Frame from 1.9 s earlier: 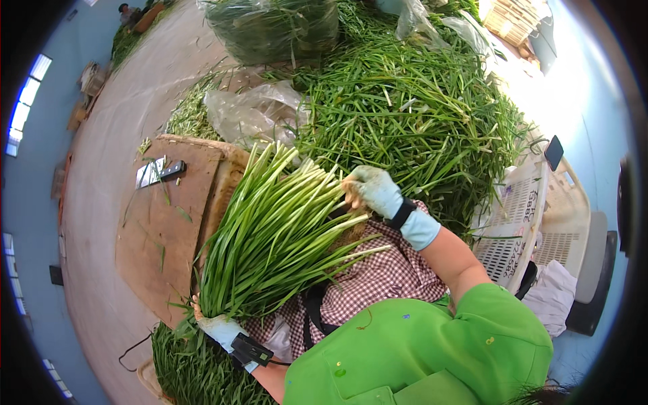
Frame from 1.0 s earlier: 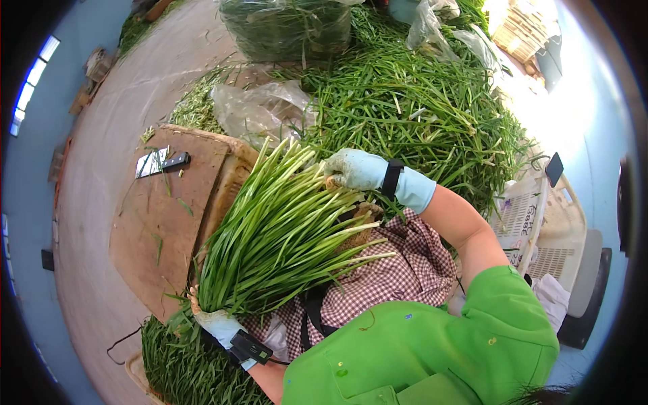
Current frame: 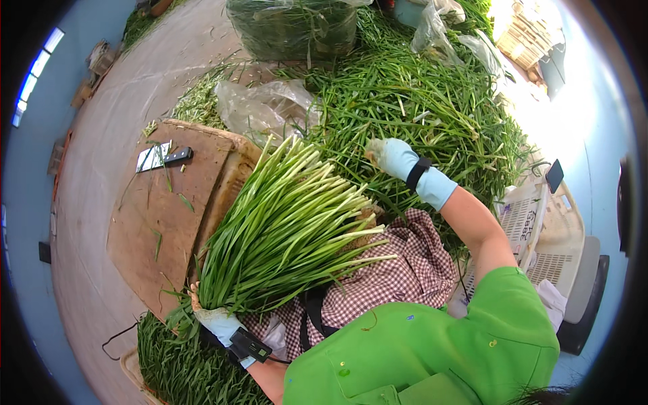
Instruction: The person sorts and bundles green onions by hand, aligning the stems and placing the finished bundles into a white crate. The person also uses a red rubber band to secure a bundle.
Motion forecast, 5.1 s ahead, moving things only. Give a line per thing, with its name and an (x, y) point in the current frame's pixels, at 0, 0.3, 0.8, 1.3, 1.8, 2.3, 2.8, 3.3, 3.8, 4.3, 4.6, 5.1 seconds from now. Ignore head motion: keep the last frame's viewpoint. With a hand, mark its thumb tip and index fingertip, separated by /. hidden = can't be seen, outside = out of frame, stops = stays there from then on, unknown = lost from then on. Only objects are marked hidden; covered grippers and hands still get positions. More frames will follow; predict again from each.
right hand: (370, 159)/(364, 156) (338, 163)/(332, 159) (360, 197)/(367, 211) (378, 179)/(380, 153) (322, 144)/(324, 138) (306, 143)/(306, 143) (314, 143)/(316, 142) (378, 119)/(389, 102) (300, 168)/(303, 164) (369, 120)/(374, 110) (288, 159)/(286, 148) (283, 170)/(288, 164)

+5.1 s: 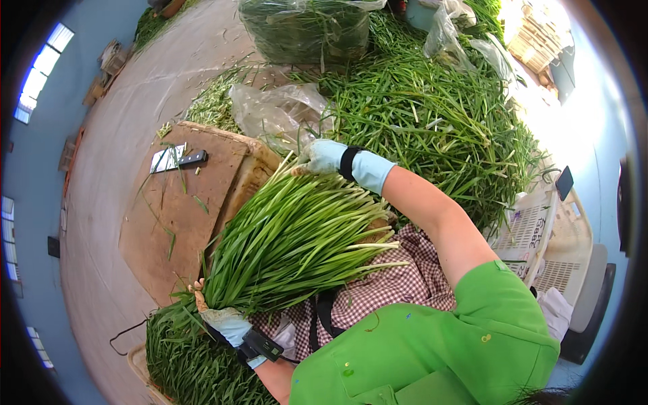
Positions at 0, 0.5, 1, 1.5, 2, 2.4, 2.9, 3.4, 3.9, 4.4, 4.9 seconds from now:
bunch of green onions: (290, 241) (287, 236) (283, 231) (285, 237) (281, 238) (278, 244) (276, 243) (215, 163) (419, 138) (457, 130) (460, 115)
left hand: (198, 295)/(192, 282) (203, 295)/(196, 283) (201, 297)/(195, 285) (200, 295)/(198, 283) (200, 297)/(195, 285) (201, 294)/(195, 282) (196, 291)/(191, 278) (235, 214)/(222, 192) (287, 277)/(294, 252) (231, 341)/(235, 334) (295, 329)/(301, 327)
right hand: (297, 174)/(302, 168) (369, 111)/(383, 103) (335, 169)/(327, 145) (359, 190)/(362, 154) (339, 253)/(339, 245) (321, 223)/(333, 220) (354, 147)/(349, 158) (250, 226)/(223, 168) (452, 92)/(448, 61) (503, 95)/(491, 78) (498, 48)/(485, 41)

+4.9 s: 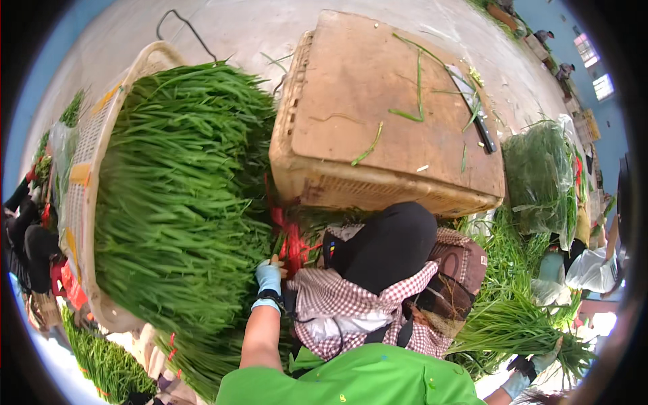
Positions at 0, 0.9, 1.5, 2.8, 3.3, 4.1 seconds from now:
bunch of green onions: (511, 332) (516, 330) (511, 331) (499, 344) (501, 349) (504, 349)
red tying band: hidden (270, 219) (323, 81) hidden (388, 92) (390, 95)
left hand: (276, 256)/(279, 260) (274, 224)/(276, 222) (296, 102)/(293, 101) (487, 189)/(491, 191) (363, 95)/(361, 89) (427, 66)/(415, 43)
right hand: (557, 344)/(558, 334) (549, 344)/(549, 336) (538, 342)/(543, 334) (514, 353)/(527, 348) (525, 356)/(529, 347) (532, 356)/(535, 349)

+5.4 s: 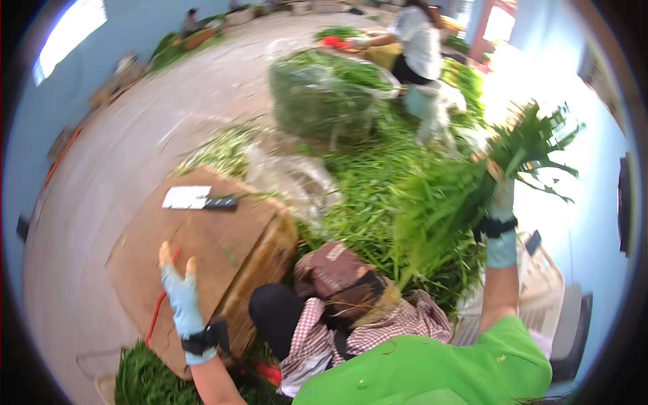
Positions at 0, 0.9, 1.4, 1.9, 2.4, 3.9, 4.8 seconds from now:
bunch of green onions: (461, 197) (247, 238) (237, 258) (230, 266) stops
left hand: (191, 262)/(166, 245) (268, 334)/(260, 300) (245, 325)/(256, 309) (241, 340)/(242, 315) (260, 335)/(247, 318) (268, 320)/(261, 309) (254, 335)/(261, 324)
right hand: (496, 167)/(486, 154) (200, 167)/(200, 166) (262, 181)/(255, 181) (267, 334)/(273, 325) (281, 326)/(286, 322) (307, 326)/(311, 320) (252, 311)/(256, 315)

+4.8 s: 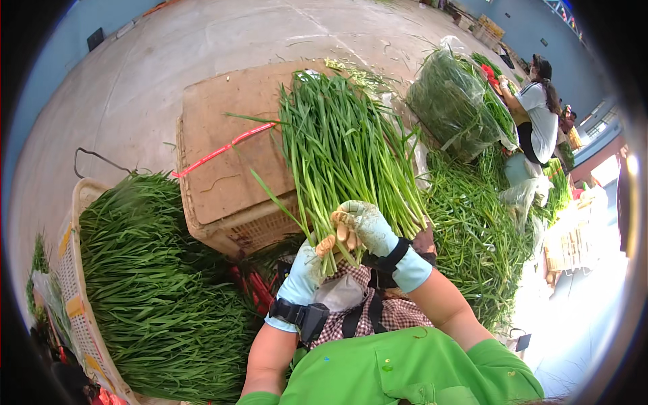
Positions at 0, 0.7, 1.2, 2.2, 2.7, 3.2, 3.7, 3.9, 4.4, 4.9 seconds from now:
left hand: (331, 235)/(342, 229) (332, 237)/(336, 224) (341, 242)/(333, 224) (318, 237)/(331, 233) (318, 237)/(322, 232) (310, 231)/(325, 230) (321, 236)/(323, 230) (320, 239)/(327, 235) (323, 233)/(329, 234) (328, 233)/(324, 222)
right hand: (337, 214)/(336, 219) (389, 248)/(387, 249) (329, 235)/(332, 218) (337, 251)/(334, 239) (367, 255)/(363, 243) (341, 255)/(337, 250) (383, 215)/(372, 215) (335, 241)/(333, 241) (375, 250)/(368, 240) (467, 240)/(470, 236)

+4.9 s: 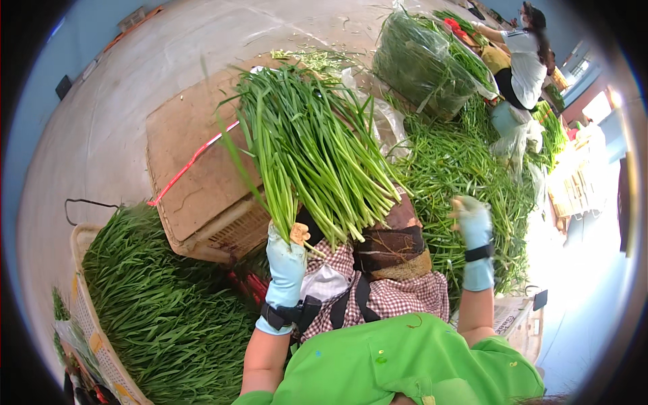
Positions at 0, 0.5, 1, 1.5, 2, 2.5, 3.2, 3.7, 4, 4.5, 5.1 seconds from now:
bunch of green onions: (312, 154) (308, 160) (306, 155) (307, 157) (309, 152) (313, 148) (305, 149) (312, 146) (309, 147) (300, 147) (294, 142)
left hand: (295, 225)/(291, 214) (302, 221)/(294, 211) (291, 225)/(294, 213) (293, 226)/(297, 209) (324, 218)/(309, 203) (326, 217)/(305, 192) (319, 214)/(300, 199) (331, 206)/(317, 189) (314, 206)/(319, 201) (326, 216)/(322, 211) (322, 219)/(316, 204)
right hand: (452, 204)/(457, 199) (359, 194)/(362, 188) (325, 234)/(337, 233) (331, 234)/(328, 238) (391, 178)/(407, 157) (358, 193)/(358, 154) (347, 204)/(359, 179) (344, 195)/(340, 171) (336, 191)/(328, 193) (337, 195)/(363, 154) (305, 188)/(297, 184)

